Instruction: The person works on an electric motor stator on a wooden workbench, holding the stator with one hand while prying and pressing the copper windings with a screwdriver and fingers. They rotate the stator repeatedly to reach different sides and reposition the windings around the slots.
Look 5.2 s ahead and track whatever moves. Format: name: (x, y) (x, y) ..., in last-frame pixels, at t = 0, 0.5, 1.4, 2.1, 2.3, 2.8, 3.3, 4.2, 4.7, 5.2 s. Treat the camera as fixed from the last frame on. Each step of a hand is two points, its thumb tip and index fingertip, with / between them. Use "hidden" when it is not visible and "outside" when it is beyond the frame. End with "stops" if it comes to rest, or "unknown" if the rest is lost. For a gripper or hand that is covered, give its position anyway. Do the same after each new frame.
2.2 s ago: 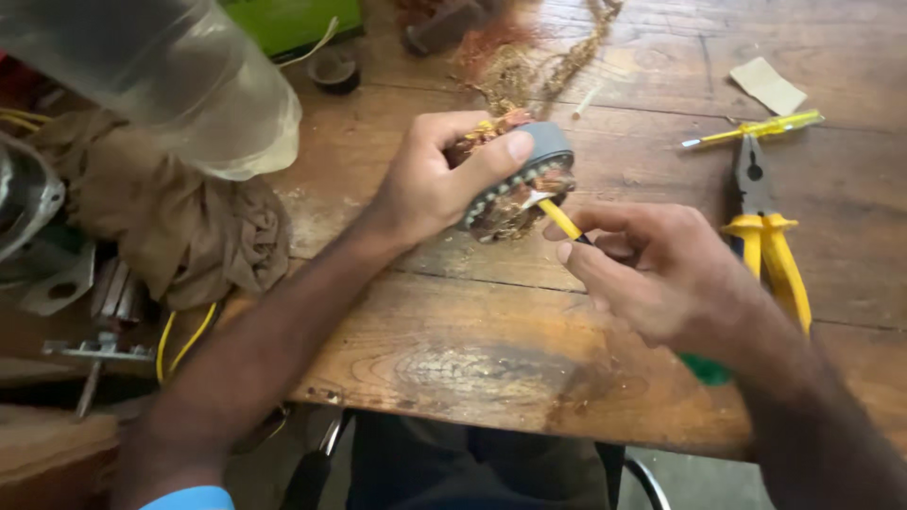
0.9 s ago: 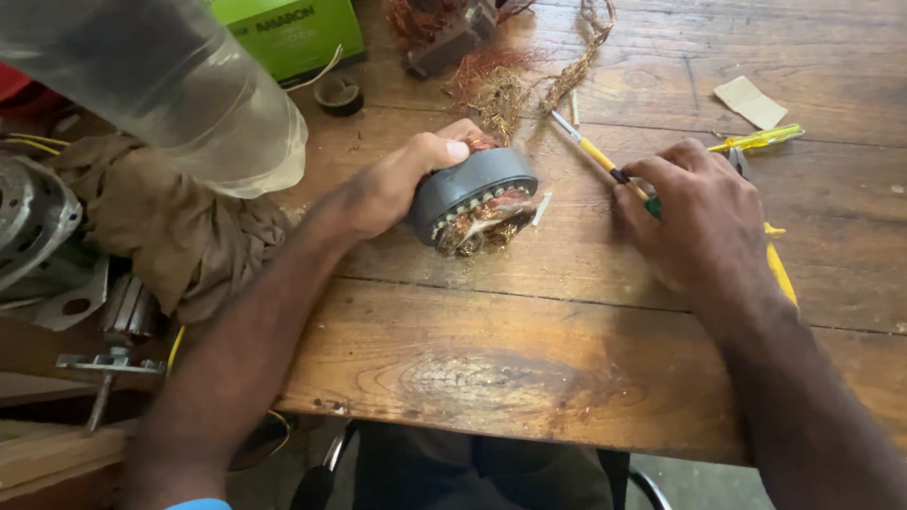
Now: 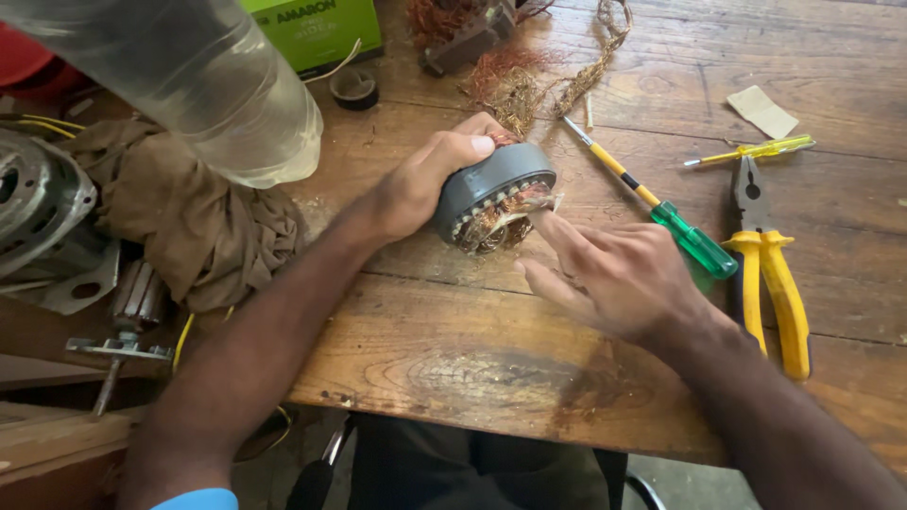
grey motor stator with copper windings: (496, 195) (500, 195) (511, 191) (486, 200) (484, 197) (513, 221) (552, 211) (549, 204) (558, 187) (516, 144)
left hand: (485, 140)/(512, 163) (491, 136)/(510, 165) (500, 139)/(528, 166) (460, 120)/(493, 163) (476, 112)/(487, 165) (507, 149)/(504, 193) (508, 237)/(500, 204) (527, 235)/(460, 189) (539, 195)/(517, 138) (490, 147)/(493, 80)
right hand: (532, 267)/(545, 228) (515, 280)/(530, 216) (509, 272)/(544, 235) (513, 261)/(511, 215) (539, 247)/(538, 208) (486, 305)/(556, 142) (524, 293)/(571, 121) (512, 282)/(567, 136) (521, 248)/(616, 92) (542, 219)/(572, 132)

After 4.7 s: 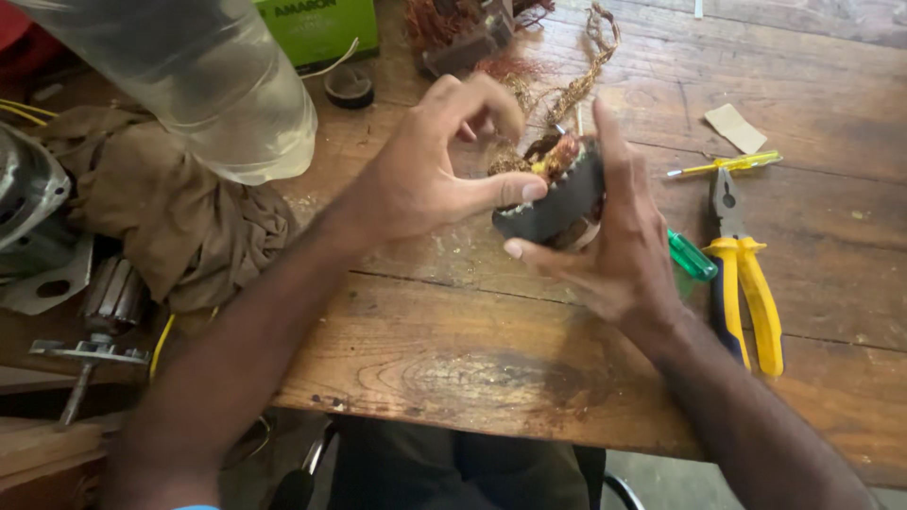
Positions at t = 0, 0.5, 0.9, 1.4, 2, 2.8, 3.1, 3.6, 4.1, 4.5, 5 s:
grey motor stator with copper windings: (551, 194) (512, 151) (525, 168) (531, 178) (510, 181) stops
left hand: (534, 200)/(513, 146) (486, 152)/(489, 88) (504, 207)/(531, 93) (531, 229)/(539, 117) (526, 193)/(520, 135) (529, 184)/(518, 140) (532, 180)/(512, 137) (534, 184)/(507, 143) (526, 192)/(500, 143) (531, 188)/(506, 138) (538, 179)/(514, 139)
right hand: (512, 252)/(608, 105) (532, 224)/(568, 142) (550, 219)/(591, 121) (555, 211)/(587, 104) (549, 210)/(570, 180) (551, 198)/(567, 165) (551, 196)/(566, 161) (553, 193)/(565, 158) (553, 196)/(563, 159) (553, 193)/(565, 158) (553, 201)/(568, 189)

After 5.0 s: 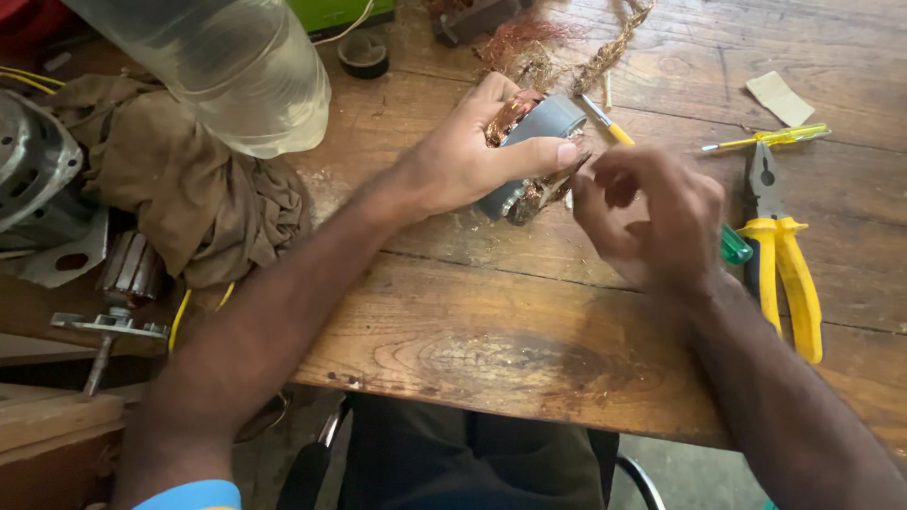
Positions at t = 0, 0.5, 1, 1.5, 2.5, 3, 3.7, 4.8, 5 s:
green-handled screwdriver with yellow shaft: (628, 142) (628, 142) (628, 142) (628, 142) (628, 142) (628, 142) (628, 142) (723, 170) (713, 187)
left hand: (568, 154)/(541, 110) (563, 161)/(549, 130) (569, 155)/(531, 125) (571, 154)/(542, 129) (575, 146)/(546, 145) (563, 149)/(543, 125) (539, 136)/(533, 112) (556, 149)/(547, 120) (553, 152)/(540, 120)
right hand: (582, 177)/(599, 165) (548, 223)/(557, 186) (544, 211)/(550, 159) (557, 211)/(559, 148) (530, 228)/(549, 157) (521, 240)/(559, 158) (583, 183)/(598, 151) (692, 181)/(732, 157) (682, 198)/(722, 190)

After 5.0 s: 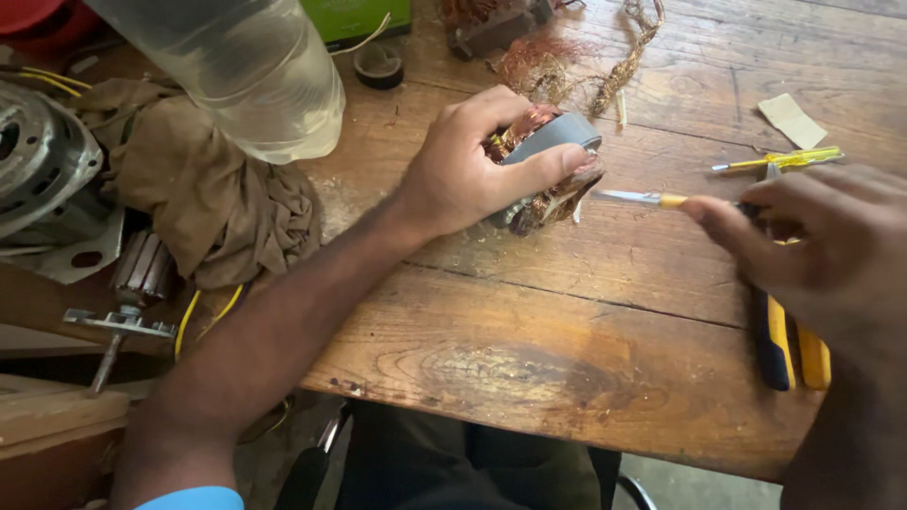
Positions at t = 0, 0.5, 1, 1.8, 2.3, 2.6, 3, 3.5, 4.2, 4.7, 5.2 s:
grey motor stator with copper windings: (546, 167) (546, 169) (540, 173) (537, 168) (539, 167) (533, 172) (530, 175) (533, 174) (533, 174) (533, 184) (530, 181)
green-handled screwdriver with yellow shaft: (726, 208) (697, 216) (680, 231) (627, 251) (646, 251) (720, 194) (721, 177) (728, 182) stops
left hand: (565, 168)/(552, 136) (572, 172)/(556, 131) (563, 171)/(549, 135) (557, 169)/(546, 138) (558, 169)/(558, 154) (549, 169)/(559, 133) (548, 175)/(552, 129) (553, 167)/(551, 136) (552, 167)/(558, 167) (565, 172)/(575, 177) (562, 175)/(572, 175)
right hand: (693, 218)/(734, 211) (654, 216)/(700, 218) (632, 220)/(668, 225) (633, 253)/(592, 216) (651, 270)/(615, 221) (729, 208)/(724, 181) (702, 184)/(701, 169) (594, 231)/(587, 201) (557, 262)/(560, 192) (557, 243)/(574, 208) (555, 240)/(571, 194)

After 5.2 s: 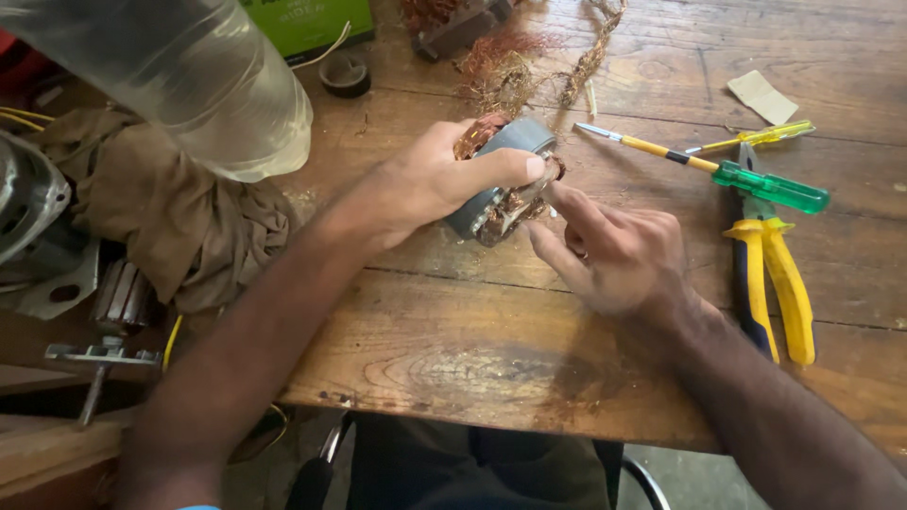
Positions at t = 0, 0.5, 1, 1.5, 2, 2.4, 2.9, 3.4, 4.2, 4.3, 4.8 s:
grey motor stator with copper windings: (505, 178) (498, 182) (554, 190) (591, 207) (588, 206) (586, 208) (586, 207) (567, 220) (561, 192) stops
left hand: (533, 171)/(546, 169) (530, 175)/(533, 180) (530, 143)/(546, 163) (532, 213)/(556, 139) (567, 251)/(590, 136) (558, 245)/(583, 139) (561, 241)/(584, 138) (553, 270)/(563, 175) (547, 227)/(538, 185) (547, 225)/(534, 188) (548, 227)/(530, 192)
right hand: (536, 235)/(548, 187) (519, 268)/(520, 192) (602, 170)/(561, 184) (619, 174)/(598, 165) (619, 166)/(591, 154) (623, 172)/(596, 169) (619, 168)/(584, 160) (576, 217)/(575, 188) (568, 223)/(583, 221) (564, 222)/(573, 209) (559, 225)/(567, 201)

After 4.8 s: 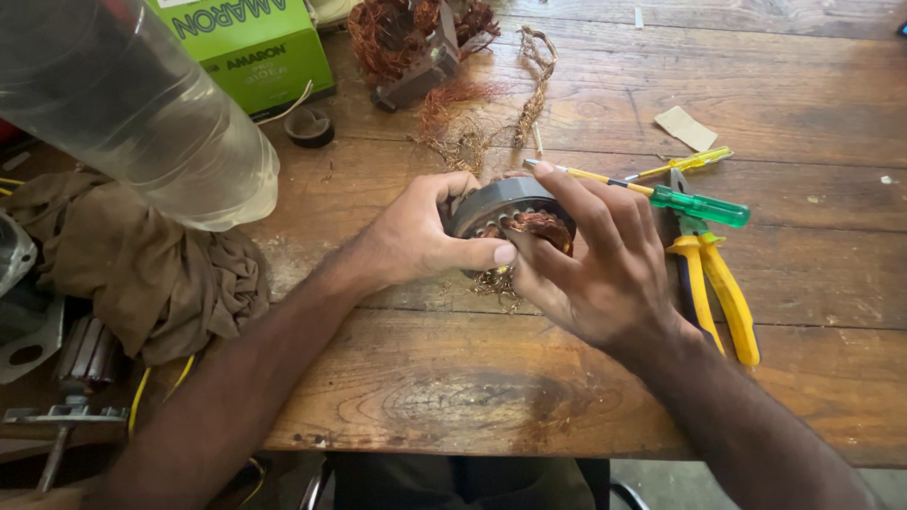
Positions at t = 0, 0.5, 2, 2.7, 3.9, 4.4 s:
grey motor stator with copper windings: (512, 225) (511, 226) (489, 219) (489, 211) (492, 205) (498, 218)
left hand: (506, 258)/(489, 227) (507, 258)/(490, 224) (491, 269)/(471, 197) (488, 261)/(466, 185) (497, 222)/(467, 184) (518, 228)/(506, 158)
right hand: (517, 256)/(521, 233) (513, 261)/(518, 231) (493, 281)/(504, 252) (475, 283)/(494, 241) (484, 262)/(483, 234) (494, 272)/(482, 243)

